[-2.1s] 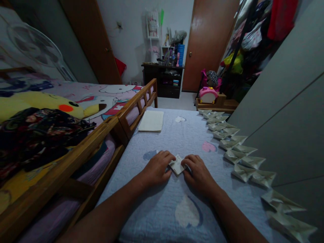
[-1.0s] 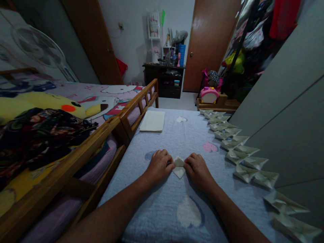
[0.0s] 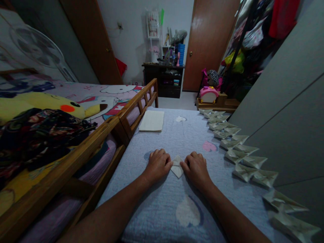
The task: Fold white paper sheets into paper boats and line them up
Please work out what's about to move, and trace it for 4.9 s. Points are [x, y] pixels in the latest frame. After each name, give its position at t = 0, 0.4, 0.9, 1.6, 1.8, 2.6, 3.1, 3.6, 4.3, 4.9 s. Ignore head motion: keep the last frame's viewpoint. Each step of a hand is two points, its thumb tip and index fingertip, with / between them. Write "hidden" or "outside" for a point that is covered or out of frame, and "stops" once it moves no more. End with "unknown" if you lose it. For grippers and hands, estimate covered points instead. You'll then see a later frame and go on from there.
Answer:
left hand: [171, 162]/[169, 165] [170, 161]/[169, 164] [174, 164]/[174, 162] [177, 163]/[175, 166] [177, 163]/[175, 165] [175, 161]/[170, 165] [174, 161]/[169, 163] [174, 164]/[177, 163] [176, 172]/[179, 166] [175, 173]/[178, 168]
right hand: [182, 162]/[185, 166] [182, 162]/[185, 166] [184, 164]/[184, 166] [184, 163]/[182, 165] [184, 162]/[183, 165] [184, 161]/[184, 164] [184, 161]/[185, 164] [184, 161]/[185, 164] [185, 162]/[184, 157] [196, 163]/[190, 156]

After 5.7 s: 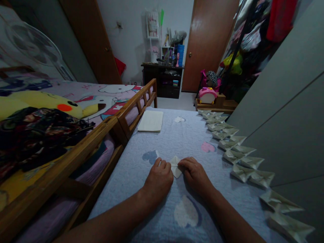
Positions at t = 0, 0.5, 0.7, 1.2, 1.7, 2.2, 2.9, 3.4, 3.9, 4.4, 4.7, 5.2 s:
folded white paper: [176, 167] [176, 166] [175, 167] [176, 167] [180, 163] [182, 162] [177, 164] [177, 169] [180, 164] stops
left hand: [169, 173]/[170, 173] [165, 166]/[167, 169] [170, 163]/[174, 159] [175, 166]/[179, 154] [176, 163]/[176, 162] [176, 163]/[179, 162] [173, 169]/[178, 167] [173, 168]/[175, 171] [175, 162]/[176, 168] [172, 171]/[174, 172] [174, 166]/[173, 169] [173, 163]/[171, 166]
right hand: [185, 169]/[177, 169] [185, 163]/[182, 161] [182, 166]/[183, 164] [181, 166]/[181, 168] [182, 165]/[184, 169] [186, 167]/[184, 162] [187, 169]/[180, 168] [183, 173]/[177, 173] [188, 168]/[184, 168] [188, 171]/[183, 170] [184, 167]/[184, 169] [185, 164]/[184, 167]

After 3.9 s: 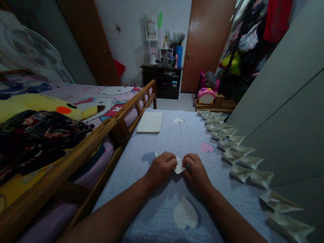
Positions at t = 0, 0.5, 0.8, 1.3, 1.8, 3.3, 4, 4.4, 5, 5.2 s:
left hand: [174, 163]/[175, 169] [171, 172]/[174, 173] [174, 167]/[172, 170] [173, 164]/[170, 167] [173, 166]/[169, 168] [175, 177]/[179, 177] [175, 177]/[178, 178] [176, 177]/[178, 177] [175, 177]/[179, 172] [173, 178]/[176, 175]

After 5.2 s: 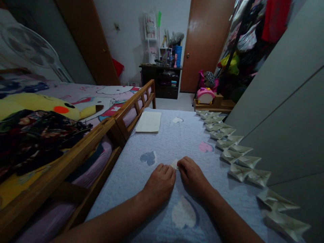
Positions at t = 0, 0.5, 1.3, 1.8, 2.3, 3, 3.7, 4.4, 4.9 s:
folded white paper: [175, 165] [174, 166] [173, 162] [177, 158] [179, 160] [179, 163] [177, 161] [179, 165] [180, 167]
left hand: [172, 177]/[174, 175] [166, 178]/[167, 178] [171, 171]/[172, 159] [182, 162]/[182, 152] [178, 164]/[180, 150] [178, 160]/[179, 157] [184, 164]/[179, 163] [187, 169]/[179, 171] [184, 169]/[180, 173]
right hand: [181, 167]/[178, 170] [180, 169]/[177, 170] [178, 165]/[174, 163] [183, 163]/[179, 159] [184, 162]/[180, 161] [185, 166]/[181, 163] [181, 159]/[183, 167] [181, 160]/[184, 167] [182, 158]/[187, 168]

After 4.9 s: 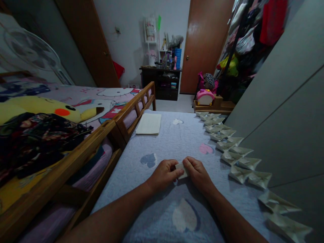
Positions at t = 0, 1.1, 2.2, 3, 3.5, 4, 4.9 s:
left hand: [185, 171]/[180, 175] [174, 166]/[177, 166] [174, 169]/[172, 173] [173, 162]/[172, 166] [174, 162]/[173, 165] [173, 161]/[171, 164] [174, 172]/[176, 169]
right hand: [183, 160]/[187, 170] [183, 170]/[178, 166] [182, 169]/[178, 168] [181, 163]/[180, 165] [181, 163]/[180, 166] [182, 162]/[182, 165] [179, 163]/[182, 163]

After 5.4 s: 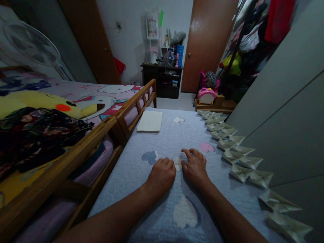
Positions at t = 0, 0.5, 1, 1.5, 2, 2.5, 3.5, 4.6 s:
left hand: [173, 171]/[173, 172] [172, 169]/[176, 165] [171, 172]/[172, 173] [174, 166]/[172, 167] [178, 160]/[178, 162] [175, 162]/[179, 165] [174, 165]/[172, 169] [175, 167]/[172, 166]
right hand: [184, 161]/[181, 151] [184, 160]/[183, 150] [185, 160]/[182, 146] [180, 163]/[182, 163] [180, 164]/[181, 163] [186, 167]/[183, 168] [181, 165]/[181, 167] [179, 165]/[180, 165]

